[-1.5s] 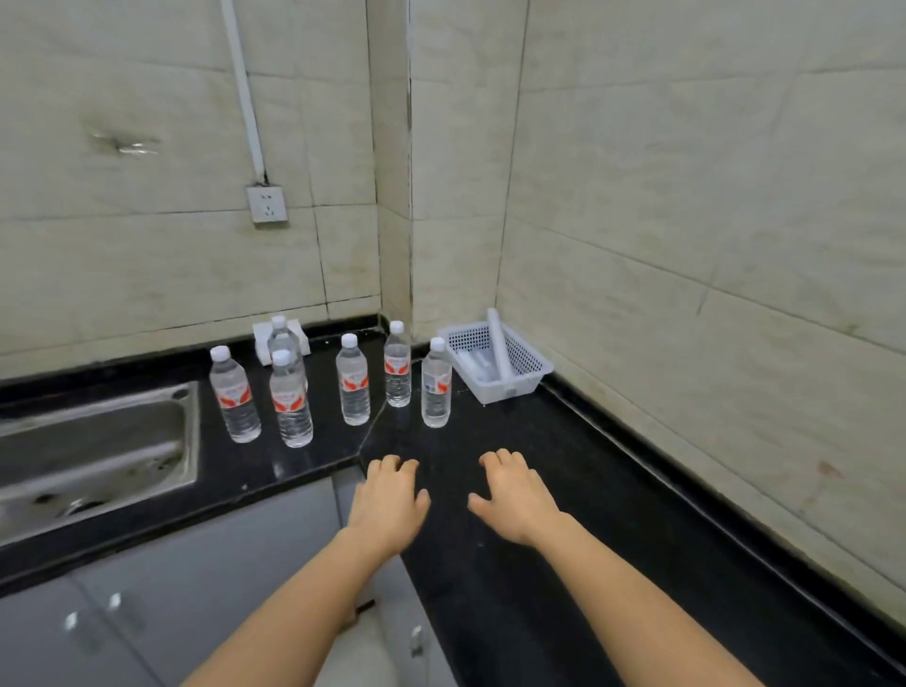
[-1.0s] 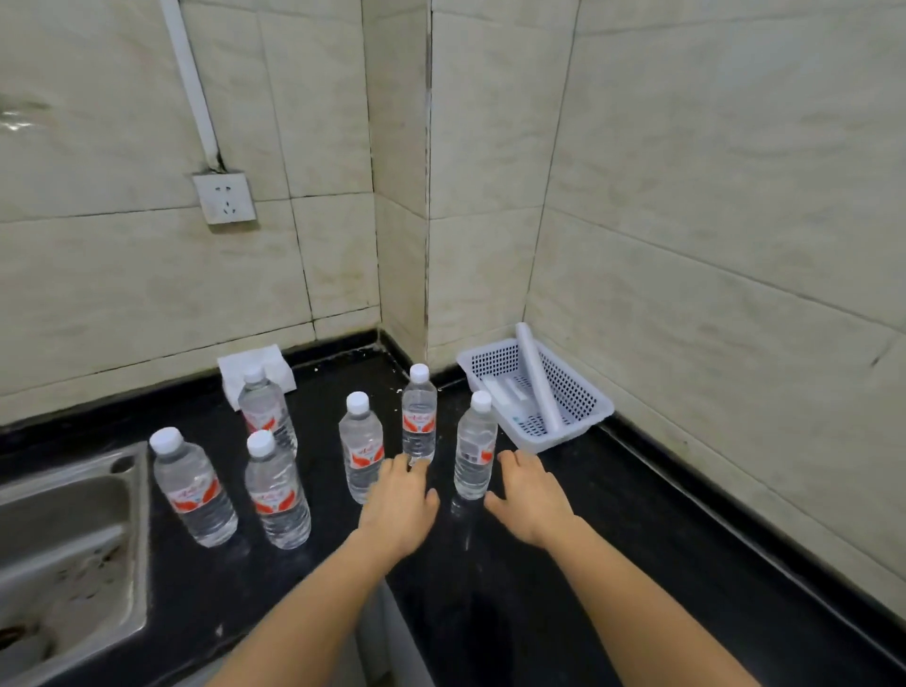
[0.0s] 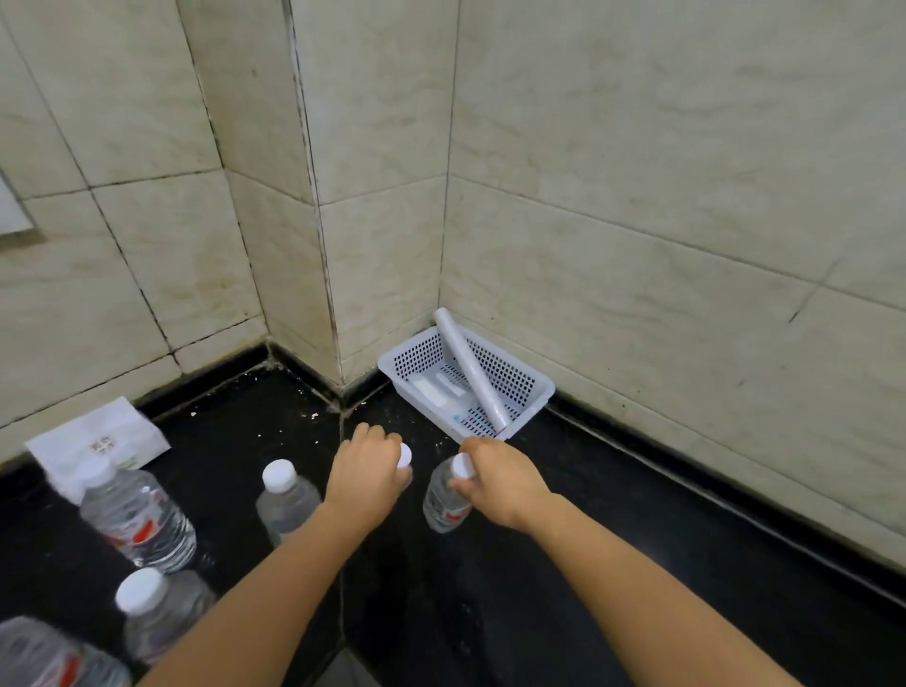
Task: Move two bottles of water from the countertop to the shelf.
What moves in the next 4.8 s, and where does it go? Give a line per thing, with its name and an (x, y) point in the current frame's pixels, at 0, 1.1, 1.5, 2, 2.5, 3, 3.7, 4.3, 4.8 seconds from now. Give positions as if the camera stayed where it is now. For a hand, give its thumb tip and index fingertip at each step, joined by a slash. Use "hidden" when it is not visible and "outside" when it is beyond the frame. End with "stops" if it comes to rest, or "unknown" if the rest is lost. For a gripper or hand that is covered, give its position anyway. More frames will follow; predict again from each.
clear water bottle with white cap and red label: (395, 475) outside hidden hidden hidden hidden hidden hidden hidden
clear water bottle with white cap and red label: (449, 497) outside hidden hidden hidden hidden hidden hidden hidden

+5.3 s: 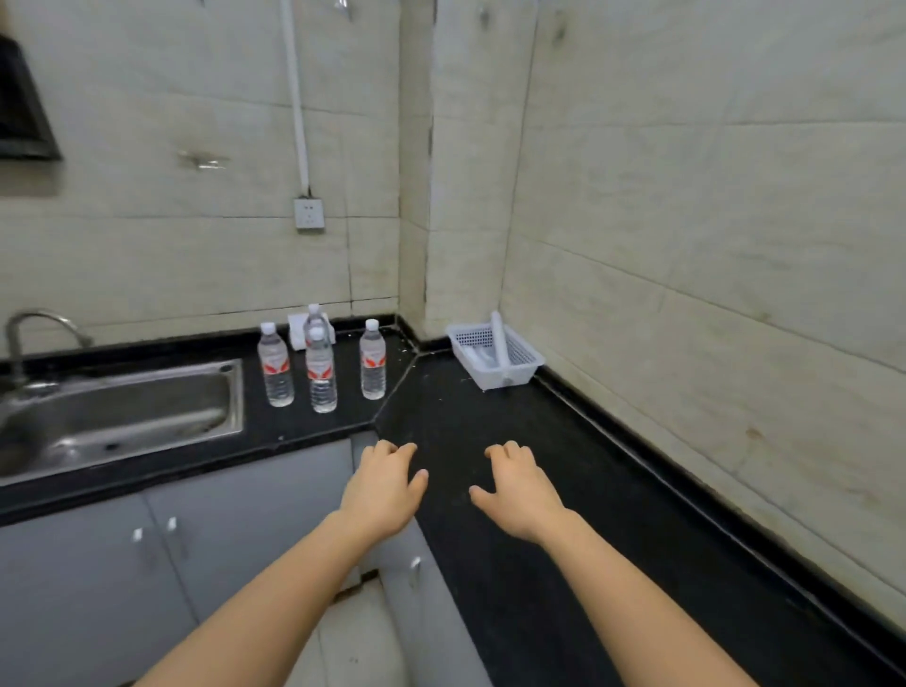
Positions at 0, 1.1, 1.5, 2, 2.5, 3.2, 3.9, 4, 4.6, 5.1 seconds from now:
clear water bottle with white cap and red label: (321, 371) (321, 371) (318, 375) (318, 376) (375, 381) (665, 645) hidden hidden hidden hidden
clear water bottle with white cap and red label: (372, 361) (372, 361) (365, 365) (371, 369) (422, 406) outside hidden hidden hidden hidden
left hand: (425, 464)/(412, 438) (310, 336)/(302, 314) (313, 335)/(316, 325) (319, 338)/(316, 338) (371, 341)/(368, 343) (715, 587)/(694, 577) unknown
right hand: (471, 482)/(488, 449) (354, 340)/(366, 322) (367, 334)/(364, 312) (360, 338)/(372, 337) (407, 353)/(419, 355) (782, 672)/outside unknown

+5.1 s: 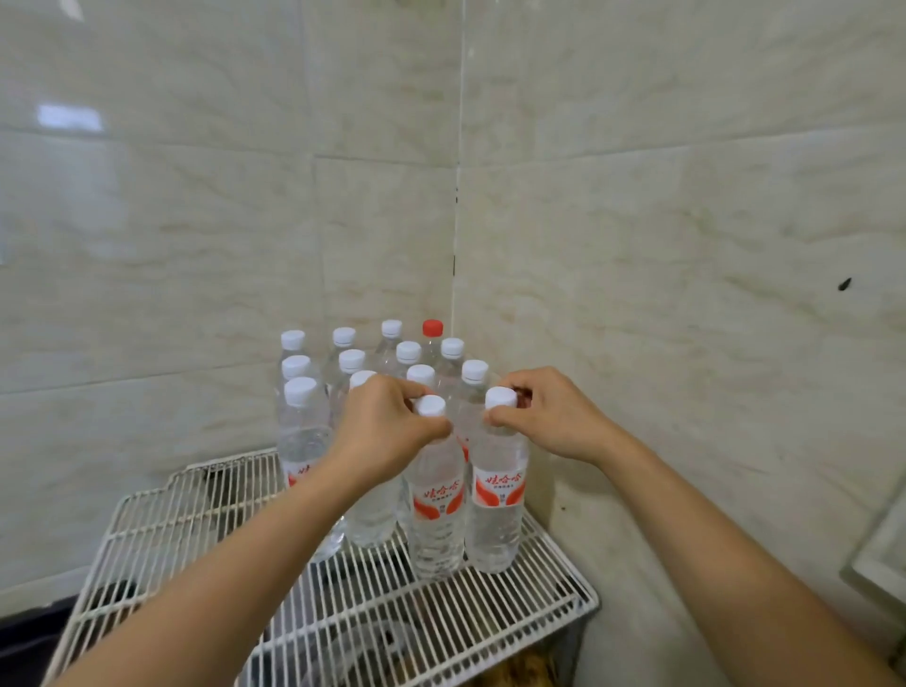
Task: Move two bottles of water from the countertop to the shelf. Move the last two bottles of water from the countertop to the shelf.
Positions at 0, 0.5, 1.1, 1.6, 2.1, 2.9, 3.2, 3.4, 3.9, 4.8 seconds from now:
left hand: (448, 420)/(436, 418) (453, 417)/(441, 412) (463, 417)/(455, 396) (359, 429)/(354, 399) outside unknown
right hand: (486, 417)/(510, 423) (478, 409)/(496, 415) (485, 407)/(495, 415) (408, 393)/(417, 376) outside unknown

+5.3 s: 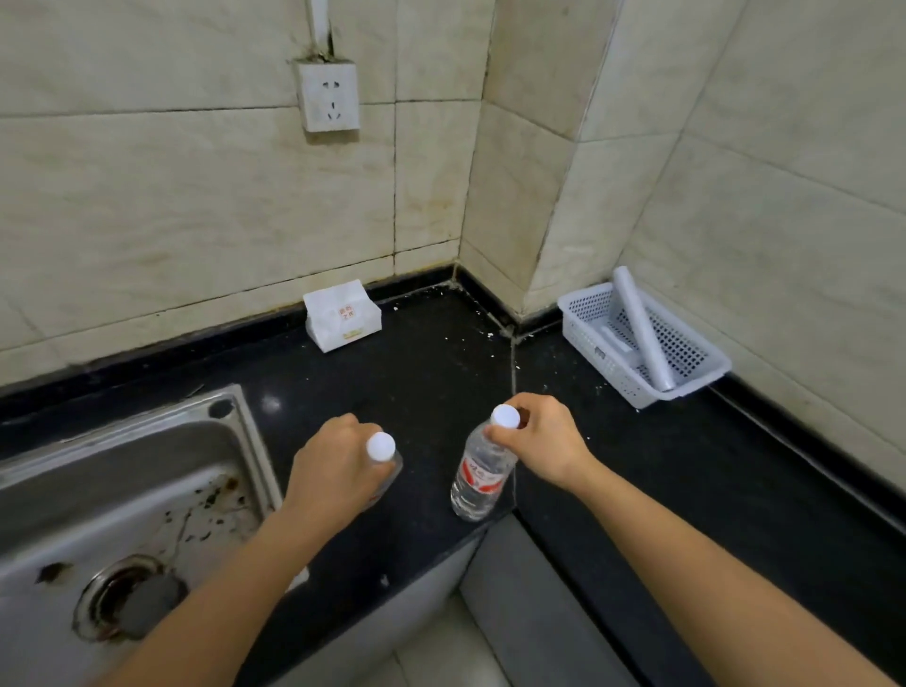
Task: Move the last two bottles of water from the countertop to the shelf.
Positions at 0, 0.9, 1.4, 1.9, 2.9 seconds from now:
clear water bottle with white cap and red label: (381, 467) outside hidden hidden hidden
clear water bottle with white cap and red label: (484, 466) outside hidden hidden hidden

